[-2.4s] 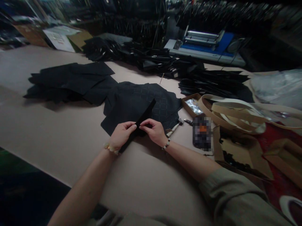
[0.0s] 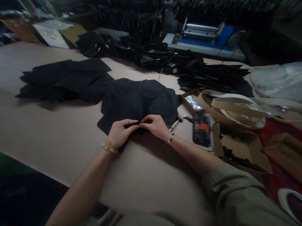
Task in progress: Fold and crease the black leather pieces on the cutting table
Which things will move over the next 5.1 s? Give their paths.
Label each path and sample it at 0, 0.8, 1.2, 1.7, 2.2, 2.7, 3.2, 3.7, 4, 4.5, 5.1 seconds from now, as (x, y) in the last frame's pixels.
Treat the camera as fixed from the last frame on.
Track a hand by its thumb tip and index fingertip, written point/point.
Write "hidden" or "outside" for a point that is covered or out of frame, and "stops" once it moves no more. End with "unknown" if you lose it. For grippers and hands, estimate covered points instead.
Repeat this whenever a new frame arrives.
black leather piece: (124, 113) (126, 112) (125, 115) (126, 116) (125, 116) (123, 122) (126, 129) (77, 75) stops
left hand: (138, 125)/(138, 122) (137, 129)/(137, 125) (135, 132)/(130, 134) (135, 136)/(131, 138) (136, 138)/(134, 136) (137, 141)/(131, 147) (131, 130)/(131, 131) (75, 73)/(64, 70) (126, 104)/(119, 98) (144, 115)/(148, 107) (151, 110)/(153, 110)
right hand: (139, 124)/(140, 122) (139, 128)/(142, 128) (137, 130)/(139, 128) (137, 134)/(141, 134) (138, 136)/(143, 137) (138, 140)/(144, 140) (139, 132)/(137, 128) (138, 135)/(132, 129) (137, 139)/(132, 138) (225, 138)/(222, 133) (223, 145)/(221, 144)

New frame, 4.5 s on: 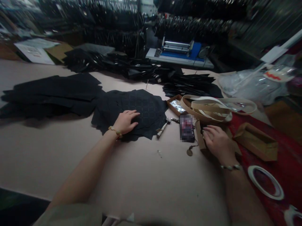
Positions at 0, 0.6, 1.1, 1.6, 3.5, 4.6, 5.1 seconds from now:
black leather piece: (131, 110) (132, 108) (127, 114) (123, 123) (112, 123) (112, 122) (106, 123)
left hand: (136, 122)/(139, 114) (142, 116)/(144, 116) (102, 128)/(107, 125) (106, 120)/(98, 115) (113, 108)/(112, 98) (112, 105)/(114, 98) (100, 105)/(98, 101)
right hand: (204, 132)/(202, 129) (205, 139)/(204, 139) (215, 132)/(216, 131) (128, 146)/(127, 143) (123, 138)/(123, 136) stops

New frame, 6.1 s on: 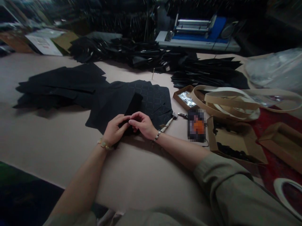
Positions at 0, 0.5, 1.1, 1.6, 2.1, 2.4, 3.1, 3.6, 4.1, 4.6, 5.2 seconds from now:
black leather piece: (116, 111) (113, 115) (114, 116) (115, 115) (114, 116) (115, 117) (116, 117) (113, 116) (113, 115) stops
left hand: (129, 123)/(132, 118) (127, 124)/(130, 122) (127, 126)/(127, 125) (128, 126)/(130, 118) (126, 122)/(129, 121) (127, 122)/(126, 127) (128, 123)/(129, 128) (126, 123)/(130, 125) (128, 129)/(128, 127) (128, 132)/(128, 131) (128, 130)/(124, 131)
right hand: (129, 122)/(131, 118) (127, 123)/(131, 121) (126, 124)/(128, 123) (128, 123)/(129, 116) (129, 120)/(131, 119) (129, 122)/(131, 121) (129, 125)/(130, 124) (128, 125)/(130, 124) (128, 128)/(129, 127) (130, 129)/(132, 129) (130, 128)/(132, 128)

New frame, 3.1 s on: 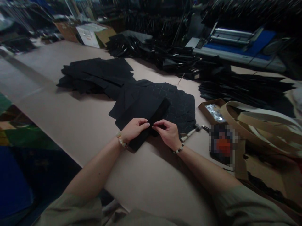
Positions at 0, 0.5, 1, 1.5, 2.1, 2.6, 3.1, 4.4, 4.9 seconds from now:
black leather piece: (142, 114) (139, 113) (140, 112) (137, 112) (139, 110) (140, 110) hidden (109, 74) (109, 74)
black leather piece: hidden hidden hidden hidden hidden hidden (162, 107) (162, 107) (160, 100)
left hand: (152, 124)/(150, 128) (151, 123)/(152, 125) (151, 130)/(150, 128) (150, 132)/(148, 131) (150, 130)/(145, 131) (148, 132)/(145, 134) unknown
right hand: (153, 126)/(153, 125) (152, 126)/(153, 124) (151, 128)/(152, 127) (152, 130)/(153, 131) (152, 129)/(153, 129) (152, 132)/(152, 130) (143, 137)/(142, 126) (249, 160)/(248, 155) (246, 164)/(242, 159)

